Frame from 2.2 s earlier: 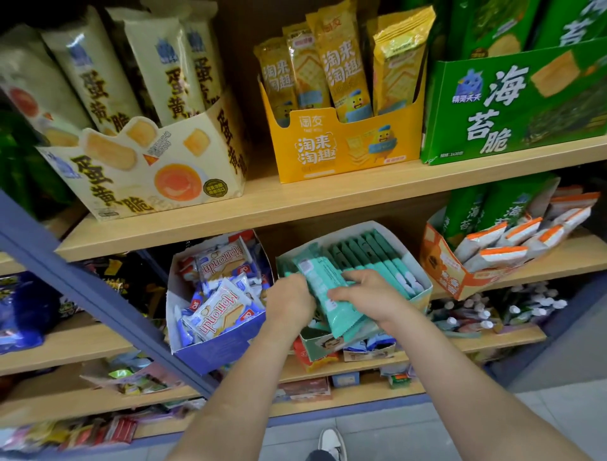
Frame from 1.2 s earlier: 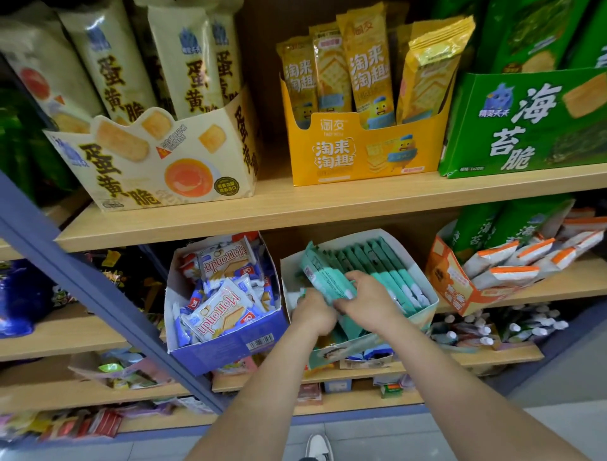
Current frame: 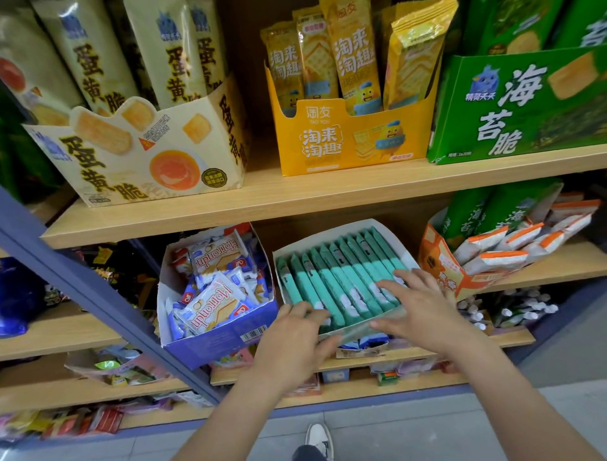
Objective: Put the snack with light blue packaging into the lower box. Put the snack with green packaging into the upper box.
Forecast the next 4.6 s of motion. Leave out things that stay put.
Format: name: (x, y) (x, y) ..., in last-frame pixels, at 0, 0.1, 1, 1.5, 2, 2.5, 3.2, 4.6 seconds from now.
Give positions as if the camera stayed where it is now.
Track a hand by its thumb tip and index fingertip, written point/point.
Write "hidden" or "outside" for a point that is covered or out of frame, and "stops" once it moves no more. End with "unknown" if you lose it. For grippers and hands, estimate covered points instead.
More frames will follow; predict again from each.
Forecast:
light blue snack display box: (343, 283) (344, 283) (343, 255) (339, 262) (347, 257) (387, 246) stops
orange snack display box: (488, 255) (488, 255) (488, 255) (488, 255) (488, 255) (534, 255) (573, 237) outside
green seaweed snack packet: (465, 215) (465, 215) (465, 215) (465, 215) (465, 215) (465, 215) (465, 215) (542, 217)
green seaweed snack packet: (512, 207) (512, 207) (512, 207) (512, 207) (512, 207) (512, 207) (512, 207) outside
left hand: (339, 331)/(330, 308) (328, 340)/(332, 316) (364, 302)/(358, 292) (328, 310)/(324, 309) (335, 296)/(341, 281) (495, 259)/(470, 221) (594, 271)/(581, 242) (587, 216)/(588, 171)
right hand: (367, 320)/(374, 278) (390, 326)/(389, 291) (373, 310)/(355, 290) (384, 314)/(372, 286) (413, 318)/(412, 273) (554, 285)/(572, 252) (584, 261)/(601, 231) outside

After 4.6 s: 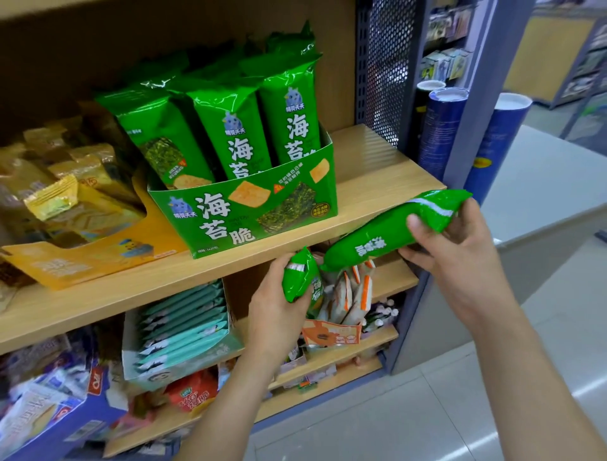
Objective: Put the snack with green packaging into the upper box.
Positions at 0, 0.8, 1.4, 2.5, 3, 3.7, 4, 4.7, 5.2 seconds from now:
green seaweed snack packet: (303, 280) (263, 283) (365, 199) (284, 106) (220, 161) (110, 102) (189, 99) (230, 87) (241, 115)
green seaweed snack packet: (394, 231) (342, 279) (400, 242) (462, 62) (391, 10) (323, 42) (338, 52) (313, 65) (321, 107)
left hand: (315, 286)/(303, 254) (278, 213)/(229, 166) (296, 158)/(282, 119) (308, 159)/(282, 101) (251, 183)/(212, 140) (211, 137)/(199, 128) (242, 150)/(230, 120) (250, 87)/outside (255, 125)/(204, 58)
right hand: (411, 221)/(422, 197) (320, 266)/(310, 205) (374, 192)/(374, 142) outside outside (300, 3)/outside (329, 13)/outside (277, 58)/outside (296, 114)/(303, 31)

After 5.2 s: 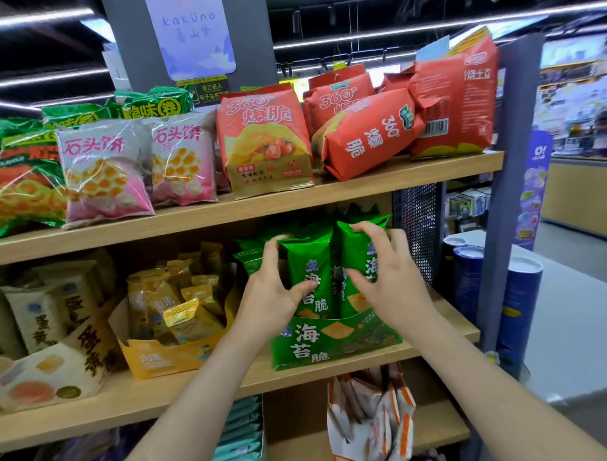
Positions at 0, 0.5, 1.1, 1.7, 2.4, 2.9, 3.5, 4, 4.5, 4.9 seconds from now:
green seaweed snack packet: (310, 276) (282, 283) (320, 296) (318, 302) (318, 302) (314, 297) (295, 282) hidden hidden hidden
green seaweed snack packet: (363, 266) (336, 269) (360, 279) (355, 257) (351, 262) (344, 275) (343, 274) hidden hidden hidden
green seaweed snack display box: (334, 339) (333, 348) (330, 353) (330, 353) (330, 353) (330, 353) (347, 347) (329, 313) (331, 319) (404, 306)
left hand: (317, 277)/(291, 237) (324, 341)/(320, 337) (326, 298)/(314, 268) (301, 248)/(288, 237) (288, 258)/(294, 260) (322, 295)/(318, 248) (341, 327)/(331, 321) (259, 336)/(277, 317) (345, 287)/(284, 220) (341, 286)/(306, 228)
right hand: (345, 271)/(353, 227) (307, 292)/(334, 223) (342, 292)/(356, 240) (316, 301)/(330, 274) (315, 309)/(318, 268) (329, 284)/(328, 230) (353, 305)/(353, 249) (351, 286)/(380, 242) (334, 329)/(333, 317) (368, 290)/(398, 240)

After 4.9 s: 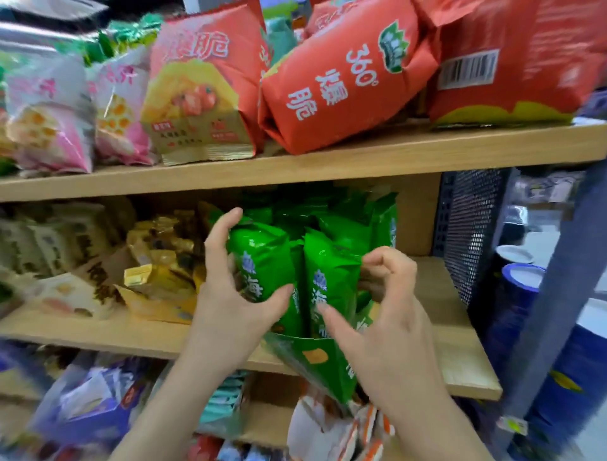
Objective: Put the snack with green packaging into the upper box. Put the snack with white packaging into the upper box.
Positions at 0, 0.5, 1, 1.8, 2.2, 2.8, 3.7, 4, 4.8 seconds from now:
green seaweed snack display box: (318, 361) (330, 357) (329, 359) (330, 350) (323, 356) (299, 344) (305, 351) (312, 348) (316, 356)
cream egg-yolk snack packet: hidden hidden hidden hidden (398, 214) (398, 214) (498, 184) (447, 361) (391, 393)
left hand: (292, 292)/(248, 214) (313, 292)/(280, 227) (311, 299)/(274, 241) (303, 354)/(325, 324) (218, 312)/(220, 306) (223, 341)/(228, 329) (292, 306)/(276, 261) (319, 266)/(288, 224) (328, 401)/(294, 320)
right hand: (314, 309)/(359, 255) (342, 270)/(352, 208) (330, 302)/(339, 256) (383, 300)/(405, 248) (349, 352)/(340, 311) (280, 396)/(253, 368) (452, 202)/(603, 125) (398, 328)/(438, 272) (337, 361)/(368, 311)

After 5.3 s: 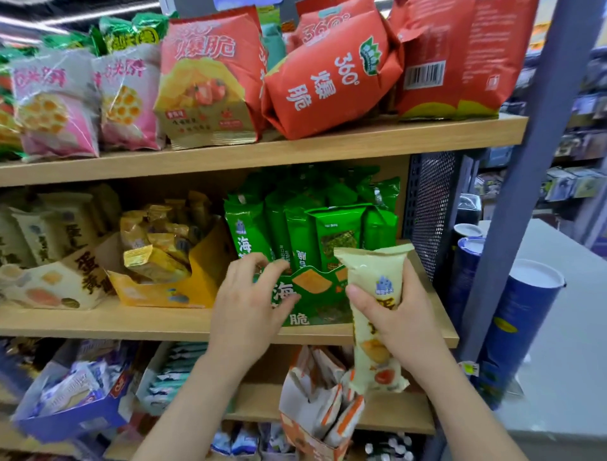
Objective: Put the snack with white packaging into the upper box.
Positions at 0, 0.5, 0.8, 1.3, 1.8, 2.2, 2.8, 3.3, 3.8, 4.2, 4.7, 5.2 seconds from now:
cream egg-yolk snack packet: (377, 318) (345, 337) (288, 372) (160, 367) (75, 317) (5, 250) outside outside outside outside outside (13, 252)
cream egg-yolk snack packet: hidden hidden hidden hidden outside outside outside outside outside (6, 266) outside outside
cream egg-yolk snack display box: (52, 283) (52, 283) (52, 283) (52, 283) (52, 283) (31, 293) (19, 322) (50, 317) stops
left hand: (291, 296)/(280, 268) (286, 280)/(285, 270) (308, 438)/(289, 362) (181, 410)/(165, 375) (22, 334)/(23, 309) (13, 287)/(16, 279) outside outside outside outside outside outside
right hand: (345, 290)/(367, 261) (336, 297)/(339, 270) (277, 310)/(280, 295) (152, 399)/(157, 358) (42, 314)/(71, 282) outside outside outside (6, 222)/outside (38, 245)/(22, 226) outside outside

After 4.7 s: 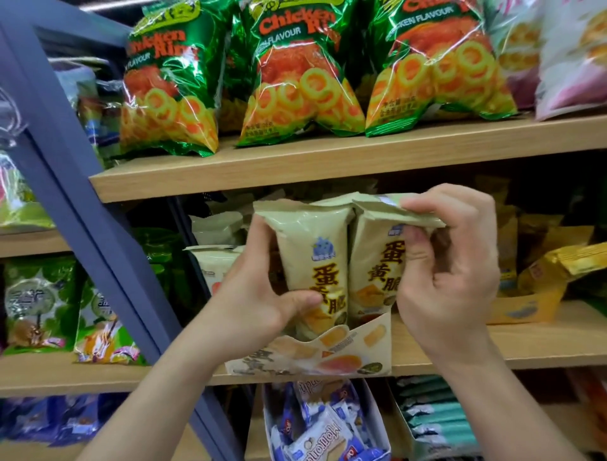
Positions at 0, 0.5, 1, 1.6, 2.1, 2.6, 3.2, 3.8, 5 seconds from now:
light blue snack display box: (434, 418) (434, 418) (434, 418) (434, 418) (434, 418) (434, 418) (454, 408) (467, 400) (515, 403)
orange snack display box: outside outside outside outside outside outside outside outside (564, 405)
cream egg-yolk snack packet: (316, 266) (320, 265) (321, 262) (292, 234) (292, 234) (292, 234) (292, 234) (292, 234) hidden
cream egg-yolk snack packet: (381, 257) (379, 256) (368, 267) hidden hidden (338, 236) (338, 236) (338, 236) hidden
cream egg-yolk snack display box: (313, 352) (313, 352) (313, 352) (304, 340) (311, 325) (292, 295) (274, 288) (274, 288) hidden
left hand: (321, 293)/(301, 225) (332, 284)/(293, 218) (333, 276)/(298, 205) (257, 265)/(221, 218) (309, 300)/(301, 266) (298, 280)/(294, 274) outside/(415, 460) (429, 448)/(431, 439) outside
right hand: (414, 219)/(410, 196) (393, 230)/(382, 206) (375, 252)/(368, 217) (306, 264)/(322, 235) (312, 268)/(302, 220) (398, 320)/(386, 288) (485, 454)/(472, 432) outside/(509, 431) outside

